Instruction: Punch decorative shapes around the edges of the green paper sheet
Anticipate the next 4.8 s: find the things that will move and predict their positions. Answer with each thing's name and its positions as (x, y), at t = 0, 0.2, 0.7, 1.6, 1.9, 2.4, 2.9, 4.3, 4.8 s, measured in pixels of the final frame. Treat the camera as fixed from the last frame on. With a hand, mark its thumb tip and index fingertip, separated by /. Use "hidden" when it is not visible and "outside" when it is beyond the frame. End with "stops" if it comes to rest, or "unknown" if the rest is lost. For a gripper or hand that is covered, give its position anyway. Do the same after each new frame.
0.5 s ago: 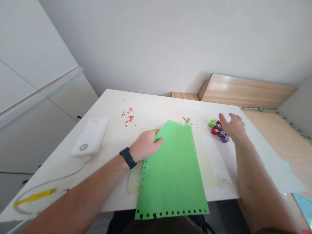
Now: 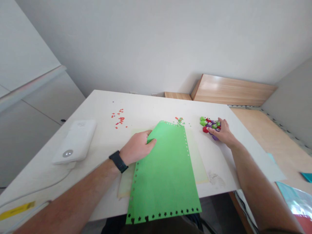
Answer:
bunch of colorful craft punches: (211, 126) (208, 123) (198, 115) (165, 105) (156, 105) (140, 108) (130, 112) stops
left hand: (158, 138)/(160, 133) (158, 138)/(160, 133) (157, 140)/(160, 136) (157, 141)/(159, 139) stops
right hand: (208, 129)/(218, 119) (203, 129)/(214, 118) (194, 119)/(203, 110) (169, 110)/(173, 100) (160, 111)/(164, 100) (145, 115)/(150, 101) (137, 121)/(141, 104) (147, 111)/(150, 109) (151, 111)/(151, 109)

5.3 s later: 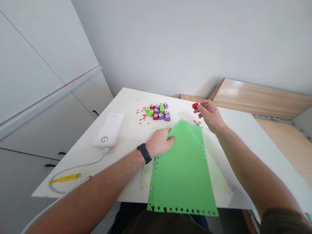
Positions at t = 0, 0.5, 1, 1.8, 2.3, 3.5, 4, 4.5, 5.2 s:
green paper sheet with punched edges: (182, 166) (183, 150) (180, 146) (178, 142) (178, 140) stops
red craft punch: (195, 106) (210, 128) (209, 130) (207, 132) (206, 133) (204, 135) stops
left hand: (176, 138)/(177, 135) (173, 127)/(173, 123) (171, 125)/(170, 119) (172, 123)/(169, 118) (171, 123)/(170, 117) (173, 123)/(170, 116) (174, 123)/(171, 117) stops
right hand: (197, 105)/(198, 105) (210, 128)/(208, 123) (210, 130)/(208, 126) (208, 133)/(205, 130) (207, 134)/(203, 131) (205, 137)/(201, 133) (205, 139)/(202, 135) (204, 140)/(201, 136) (203, 140)/(201, 137)

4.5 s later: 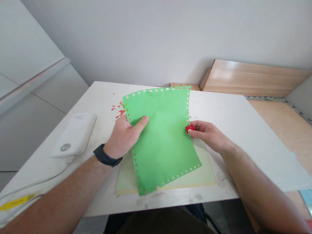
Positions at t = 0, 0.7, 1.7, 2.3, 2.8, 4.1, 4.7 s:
green paper sheet with punched edges: (160, 135) (160, 135) (161, 135) (164, 137) (162, 169) (167, 151) (164, 153)
red craft punch: (190, 129) (190, 129) (191, 129) (192, 127) (206, 125) (213, 164) (217, 161)
stack of pale paper sheets: (199, 175) (199, 175) (199, 175) (199, 175) (199, 175) (199, 175) (172, 223)
left hand: (150, 117)/(148, 113) (151, 119)/(150, 113) (152, 120)/(150, 114) (152, 120)/(153, 114) (163, 138)/(164, 134) (137, 140)/(130, 132) (138, 146)/(137, 133)
right hand: (189, 132)/(187, 128) (188, 133)/(187, 129) (187, 132)/(188, 129) (190, 130)/(189, 127) (202, 119)/(201, 122) (204, 162)/(206, 154) (205, 158)/(208, 148)

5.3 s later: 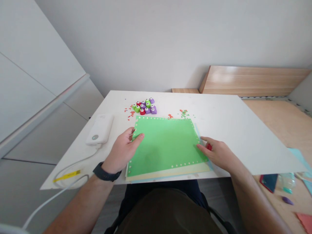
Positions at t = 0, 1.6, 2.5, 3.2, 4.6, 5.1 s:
green paper sheet with punched edges: (166, 143) (169, 119) (169, 126) (171, 126) (169, 148) (170, 147)
red craft punch: (209, 147) (221, 136) (219, 139) (219, 142) (208, 140) (209, 140)
stack of pale paper sheets: (171, 172) (170, 138) (169, 108) (170, 109) hidden hidden
left hand: (146, 136)/(145, 131) (140, 127)/(116, 104) (138, 127)/(135, 118) (143, 133)/(143, 125) (149, 135)/(144, 124) (166, 129)/(165, 121)
right hand: (199, 145)/(200, 139) (209, 133)/(213, 139) (209, 136)/(210, 141) (209, 139)/(212, 145) (199, 141)/(204, 145) (201, 141)/(205, 145)

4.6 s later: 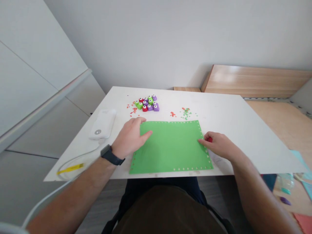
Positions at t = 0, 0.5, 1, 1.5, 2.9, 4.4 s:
green paper sheet with punched edges: (171, 145) (171, 145) (171, 146) (173, 147) (174, 133) (166, 126)
red craft punch: (210, 139) (211, 139) (209, 138) (220, 122) hidden (193, 118)
left hand: (151, 131)/(146, 121) (168, 126)/(167, 118) (167, 128)/(167, 122) (167, 125)/(166, 126) (164, 115)/(164, 119) (157, 109)/(157, 106)
right hand: (200, 140)/(206, 144) (203, 140)/(207, 143) (202, 139)/(205, 143) (207, 119)/(211, 124) (199, 115)/(200, 119) (193, 118)/(191, 117)

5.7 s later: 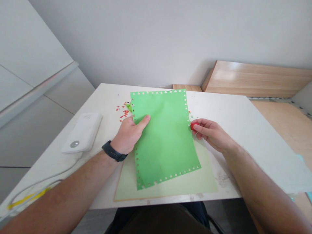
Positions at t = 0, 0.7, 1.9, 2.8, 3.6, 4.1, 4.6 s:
right hand: (194, 126)/(192, 125) (194, 127)/(192, 126) (194, 128)/(191, 126) (193, 129)/(191, 126) (193, 129)/(191, 127) (193, 130)/(191, 127) (191, 135)/(191, 130)

